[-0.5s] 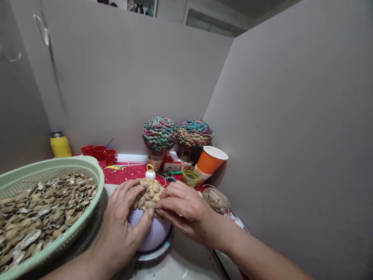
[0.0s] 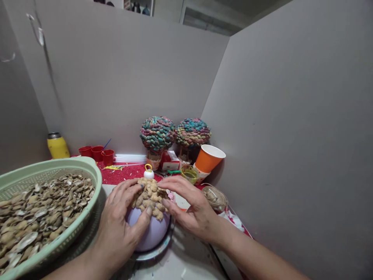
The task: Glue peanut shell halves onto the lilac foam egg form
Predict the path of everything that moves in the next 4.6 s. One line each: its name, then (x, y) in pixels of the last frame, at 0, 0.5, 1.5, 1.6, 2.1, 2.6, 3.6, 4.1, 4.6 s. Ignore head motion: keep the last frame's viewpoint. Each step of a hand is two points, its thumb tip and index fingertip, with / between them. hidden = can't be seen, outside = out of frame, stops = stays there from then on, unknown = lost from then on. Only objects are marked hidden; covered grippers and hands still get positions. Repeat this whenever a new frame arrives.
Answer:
lilac foam egg partly covered with shells: (149, 215) (147, 215) (147, 215) (147, 215) (147, 214) (148, 215) (145, 213) (141, 211) (141, 211)
left hand: (145, 206)/(144, 189) (145, 205)/(144, 188) (140, 205)/(144, 188) (140, 205)/(144, 188) (141, 204)/(145, 189) (140, 203)/(145, 189) (127, 199)/(133, 182) (117, 225)/(119, 200) (133, 250)/(140, 253)
right hand: (165, 200)/(156, 188) (158, 207)/(150, 185) (158, 204)/(150, 183) (157, 204)/(150, 184) (156, 206)/(149, 184) (156, 204)/(150, 185) (170, 184)/(163, 175) (182, 189)/(175, 179) (179, 216)/(173, 209)

